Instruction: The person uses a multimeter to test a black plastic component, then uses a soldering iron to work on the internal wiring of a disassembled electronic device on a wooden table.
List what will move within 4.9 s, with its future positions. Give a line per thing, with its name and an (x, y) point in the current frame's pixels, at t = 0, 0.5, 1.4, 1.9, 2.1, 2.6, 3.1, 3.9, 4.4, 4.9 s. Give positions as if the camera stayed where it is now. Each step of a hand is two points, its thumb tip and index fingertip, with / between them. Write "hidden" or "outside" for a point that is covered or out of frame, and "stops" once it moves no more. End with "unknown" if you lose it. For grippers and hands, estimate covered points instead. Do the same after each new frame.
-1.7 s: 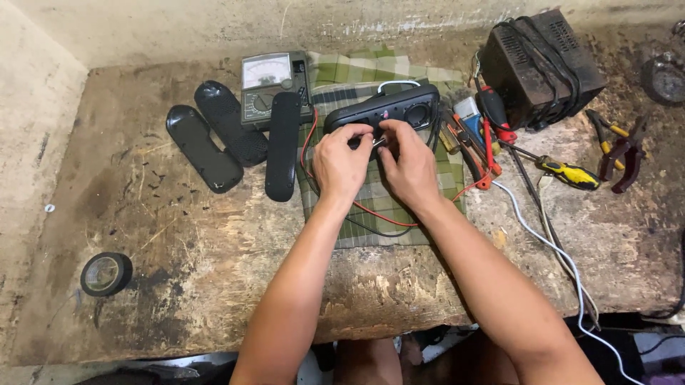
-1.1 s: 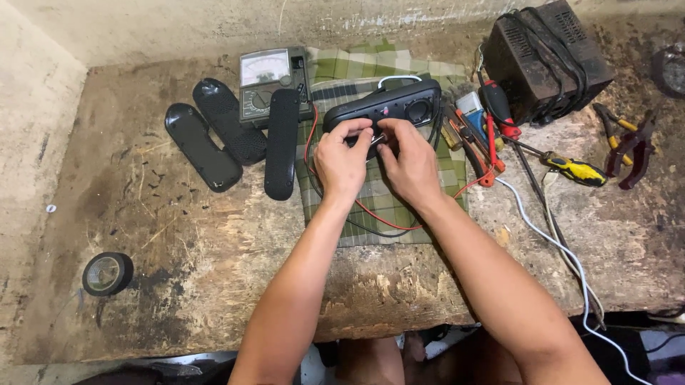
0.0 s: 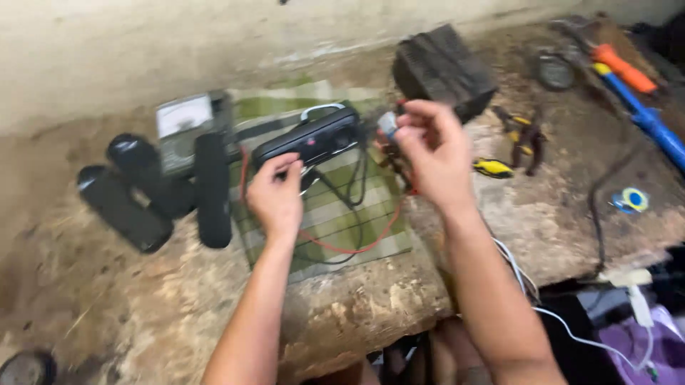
orange soldering iron: (610, 59) (540, 72) (446, 91) (412, 111) (404, 115) (374, 103) (304, 135) (299, 139) (308, 135) (310, 135)

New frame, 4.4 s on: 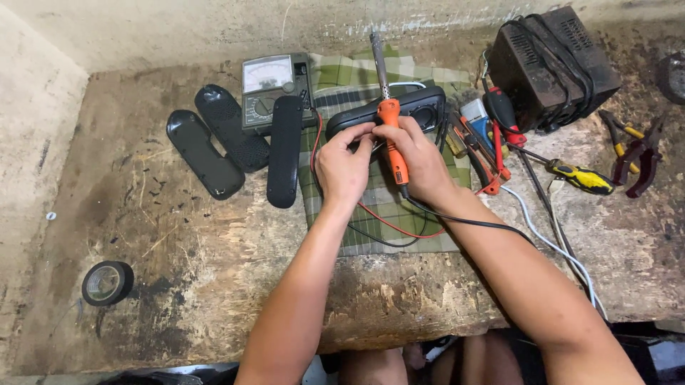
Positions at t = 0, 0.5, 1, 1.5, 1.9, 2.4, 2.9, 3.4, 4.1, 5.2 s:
orange soldering iron: (390, 115) (390, 116) (390, 119) (392, 117) (426, 118) (495, 124) (468, 137) (458, 143) (456, 146) (470, 141)
right hand: (382, 149)/(375, 129) (382, 150)/(376, 129) (383, 148)/(377, 131) (385, 147)/(378, 130) (412, 147)/(415, 124) (512, 121)/(506, 117) (483, 126)/(478, 130) (465, 126)/(458, 126) (471, 130)/(463, 131) (487, 128)/(482, 134)

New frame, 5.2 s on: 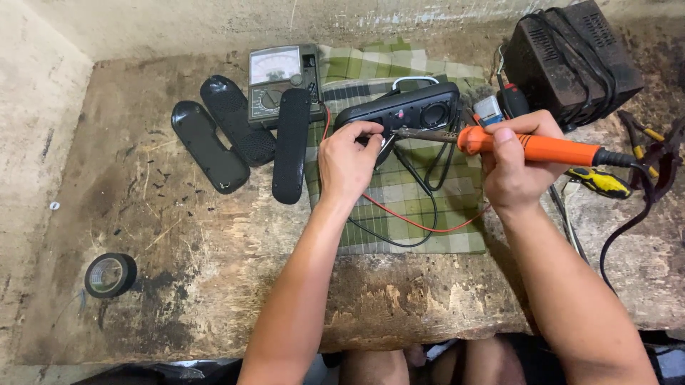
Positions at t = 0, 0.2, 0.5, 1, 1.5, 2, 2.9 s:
orange soldering iron: (484, 141) (487, 139) (495, 137) outside outside (683, 56) outside
right hand: (503, 128)/(498, 134) (510, 129)/(501, 131) (519, 126)/(511, 130) outside (665, 65)/outside (664, 65)/outside outside

